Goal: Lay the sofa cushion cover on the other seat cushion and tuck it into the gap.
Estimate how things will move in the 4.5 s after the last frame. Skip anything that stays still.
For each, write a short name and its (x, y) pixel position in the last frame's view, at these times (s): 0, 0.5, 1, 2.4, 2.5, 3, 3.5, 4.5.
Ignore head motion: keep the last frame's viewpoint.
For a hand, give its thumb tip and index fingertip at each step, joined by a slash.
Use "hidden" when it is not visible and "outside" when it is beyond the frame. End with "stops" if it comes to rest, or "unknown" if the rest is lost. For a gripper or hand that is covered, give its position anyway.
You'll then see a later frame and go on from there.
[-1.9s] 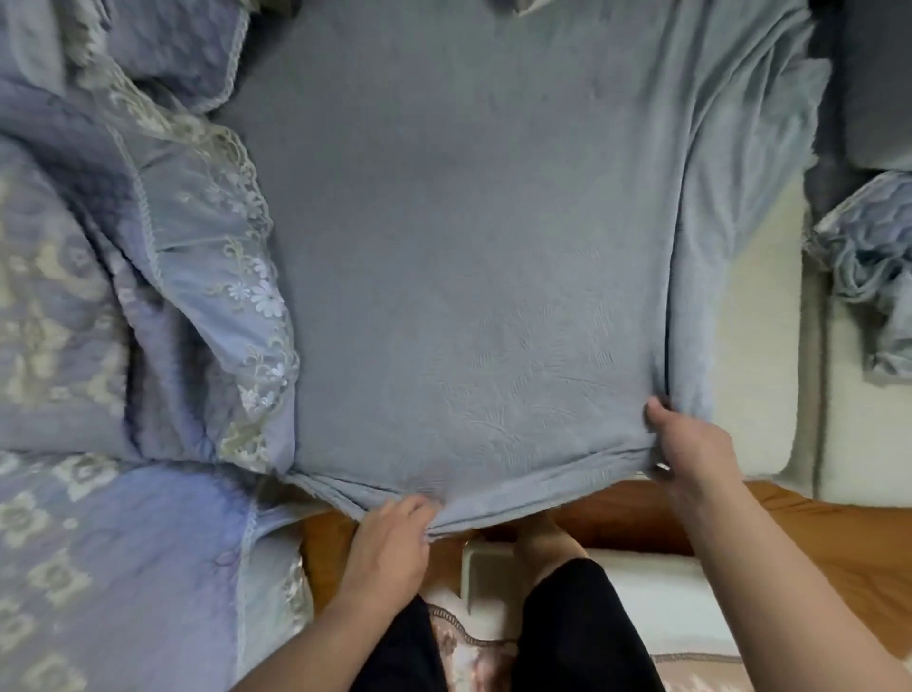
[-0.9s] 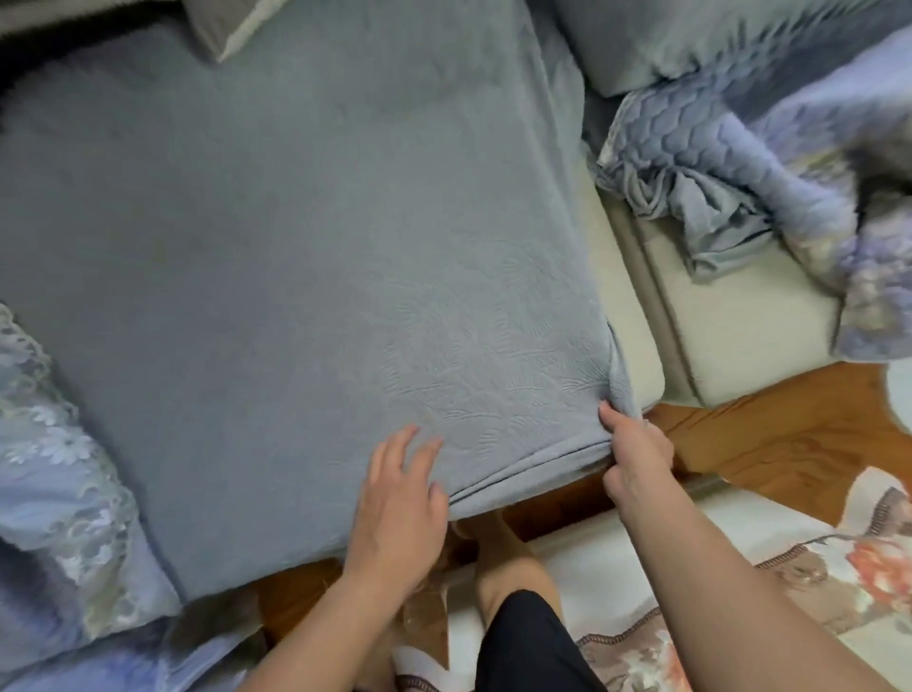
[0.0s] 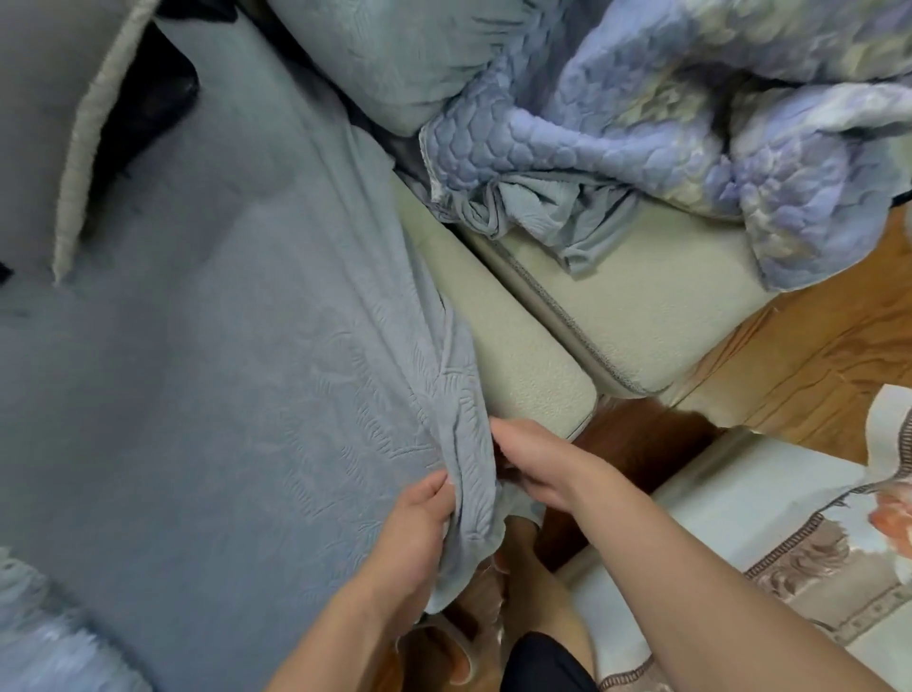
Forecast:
gray stretch seat cushion cover: (228, 385) (247, 383) (251, 373) (330, 229) (298, 232) (303, 306) (331, 309) (313, 281)
left hand: (466, 480)/(499, 481) (525, 483)/(538, 484) (469, 467)/(470, 420) (525, 297)/(497, 302) (491, 298)/(476, 304) (406, 188)/(402, 184) (422, 187)/(407, 190) (411, 222)/(398, 221)
right hand: (454, 414)/(448, 443) (637, 355)/(628, 351) (558, 399)/(546, 416) (541, 341)/(552, 330) (518, 326)/(539, 321) (466, 276)/(493, 260) (444, 273)/(475, 249) (464, 250)/(467, 253)

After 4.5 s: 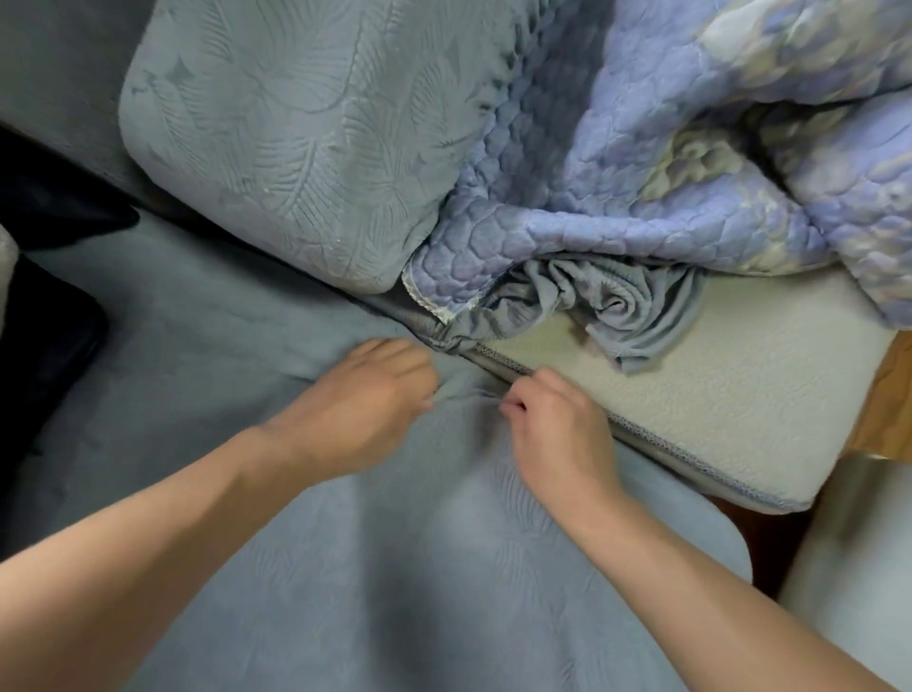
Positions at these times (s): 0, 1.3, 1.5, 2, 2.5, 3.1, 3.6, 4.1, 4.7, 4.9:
gray stretch seat cushion cover: (328, 535) (304, 543) (311, 543) (260, 468) (339, 510) (365, 541) (305, 651) (366, 532) (380, 522) (380, 516)
left hand: (431, 401)/(415, 408) (468, 396)/(449, 379) (412, 408)/(417, 392) (426, 425)/(426, 389) (451, 359)/(432, 361) (443, 357)/(447, 367) (382, 493)/(386, 496) (465, 359)/(442, 351) (467, 372)/(441, 353) (473, 377)/(446, 356)
right hand: (504, 404)/(510, 406) (520, 451)/(504, 490) (499, 453)/(485, 497) (523, 447)/(507, 430) (456, 384)/(485, 385) (514, 413)/(512, 423) (457, 472)/(444, 467) (462, 369)/(472, 367) (482, 384)/(478, 393) (472, 365)/(463, 360)

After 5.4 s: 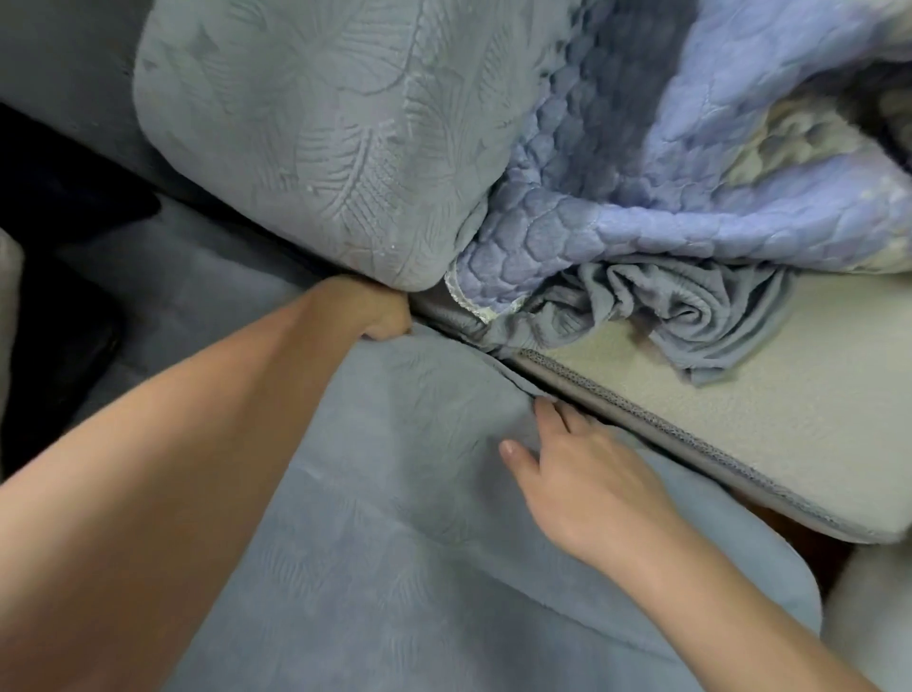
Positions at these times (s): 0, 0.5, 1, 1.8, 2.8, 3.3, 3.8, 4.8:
gray stretch seat cushion cover: (342, 542) (318, 584) (272, 577) (304, 532) (334, 536) (326, 542) (335, 564) (387, 452)
left hand: (401, 326)/(378, 328) (370, 353)/(346, 316) (293, 377)/(265, 329) (228, 398)/(180, 369) (238, 400)/(186, 371) (239, 398)/(189, 370) (242, 399)/(192, 370) (732, 507)/(683, 483)
right hand: (506, 439)/(536, 404) (473, 383)/(508, 377) (315, 371)/(316, 325) (267, 246)/(296, 239) (248, 238)/(279, 241) (232, 242)/(286, 251) (204, 217)/(245, 216) (730, 512)/(728, 518)

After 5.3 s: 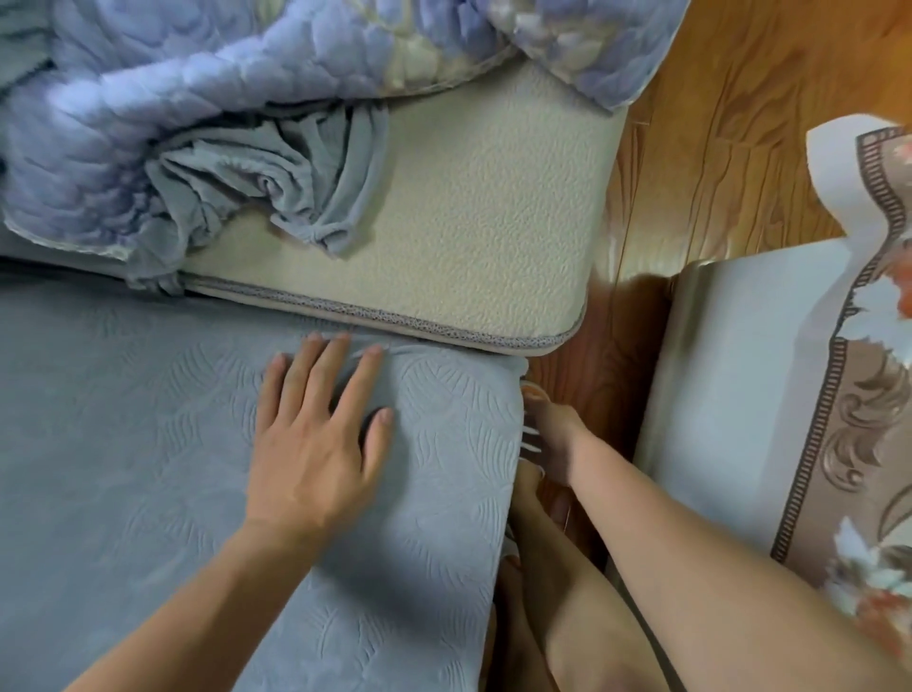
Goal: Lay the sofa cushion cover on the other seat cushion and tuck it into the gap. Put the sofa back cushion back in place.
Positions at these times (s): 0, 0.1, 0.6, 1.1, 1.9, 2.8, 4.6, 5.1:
gray stretch seat cushion cover: (142, 499) (142, 495) (137, 470) (127, 481) (160, 510) outside stops
left hand: (375, 407)/(362, 352) (378, 403)/(365, 348) (379, 406)/(364, 347) (381, 404)/(372, 345) (543, 546)/(550, 486) outside outside outside

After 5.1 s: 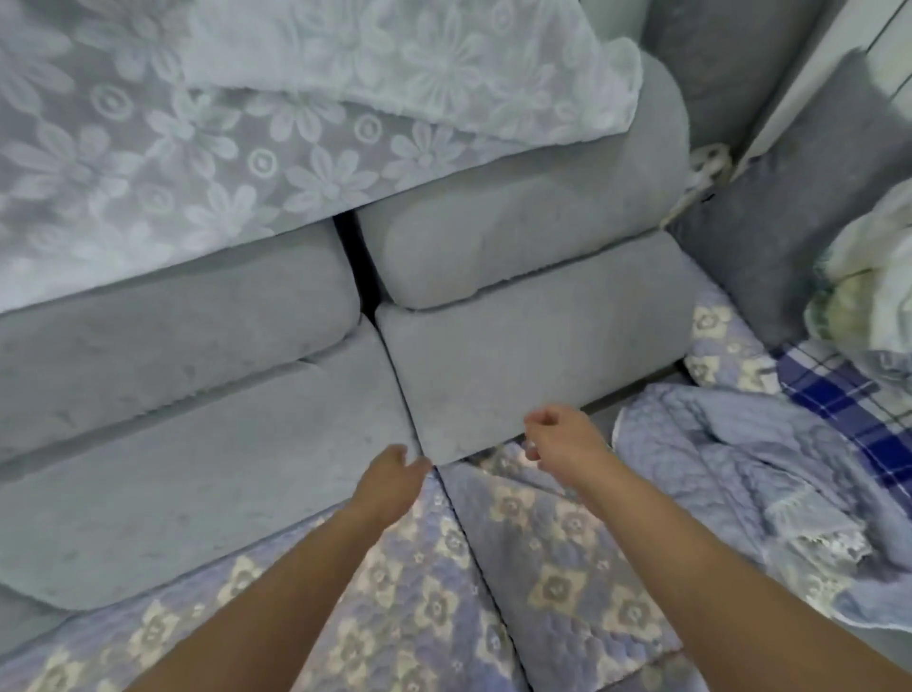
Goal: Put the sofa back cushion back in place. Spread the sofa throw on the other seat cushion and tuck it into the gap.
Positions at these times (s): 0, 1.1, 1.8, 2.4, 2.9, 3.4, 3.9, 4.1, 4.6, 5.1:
long gray sofa back cushion: (534, 342) (591, 390) (441, 691) (417, 690) outside (116, 588) (116, 588) (116, 588) (116, 588) hidden
purple quilted floral sofa throw with lace trim: (670, 507) (670, 507) (670, 507) (670, 507) (670, 507) (670, 507) (670, 507) (670, 507) (615, 547) outside
left hand: (423, 457)/(409, 454) (509, 534)/(493, 527) outside outside outside outside outside outside outside outside
right hand: (530, 434)/(523, 446) (579, 481)/(566, 483) outside/(457, 680) outside outside outside outside outside (755, 674)/(790, 688) outside

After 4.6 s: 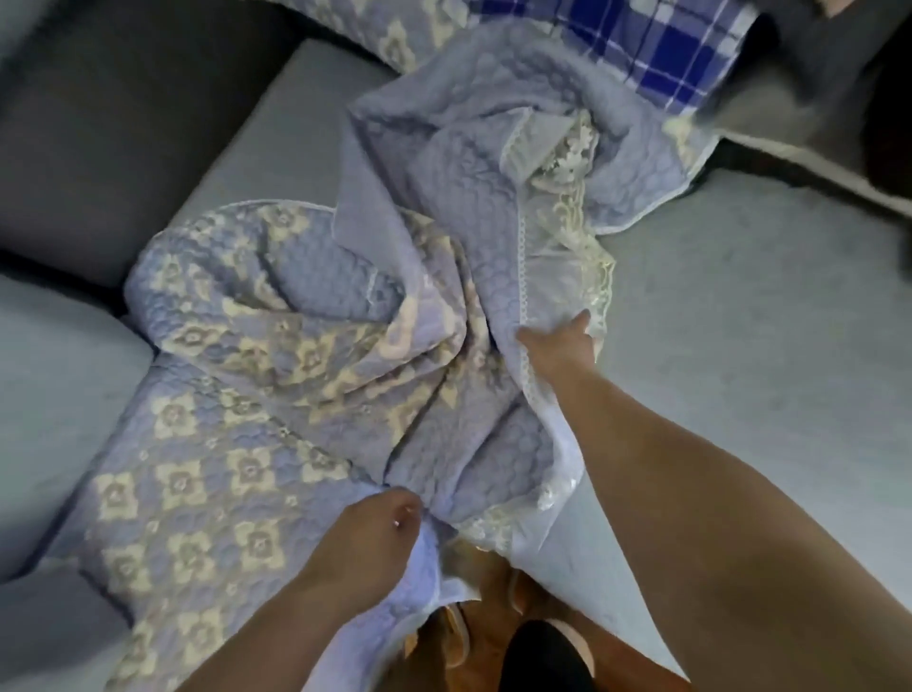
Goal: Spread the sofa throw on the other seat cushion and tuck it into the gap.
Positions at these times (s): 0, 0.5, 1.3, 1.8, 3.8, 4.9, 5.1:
purple quilted floral sofa throw with lace trim: (420, 307) (496, 402) (538, 394) (609, 395) (450, 281) (372, 254) (367, 243)
left hand: (407, 505)/(420, 501) (425, 511)/(435, 491) (654, 559)/(637, 506) (801, 569)/(797, 590) (352, 43)/(345, 36) (241, 234)/(212, 214) (220, 215)/(193, 198)
right hand: (524, 333)/(570, 323) outside outside outside/(906, 550) (637, 131)/(665, 91) (299, 154)/(289, 110) (306, 111)/(290, 64)

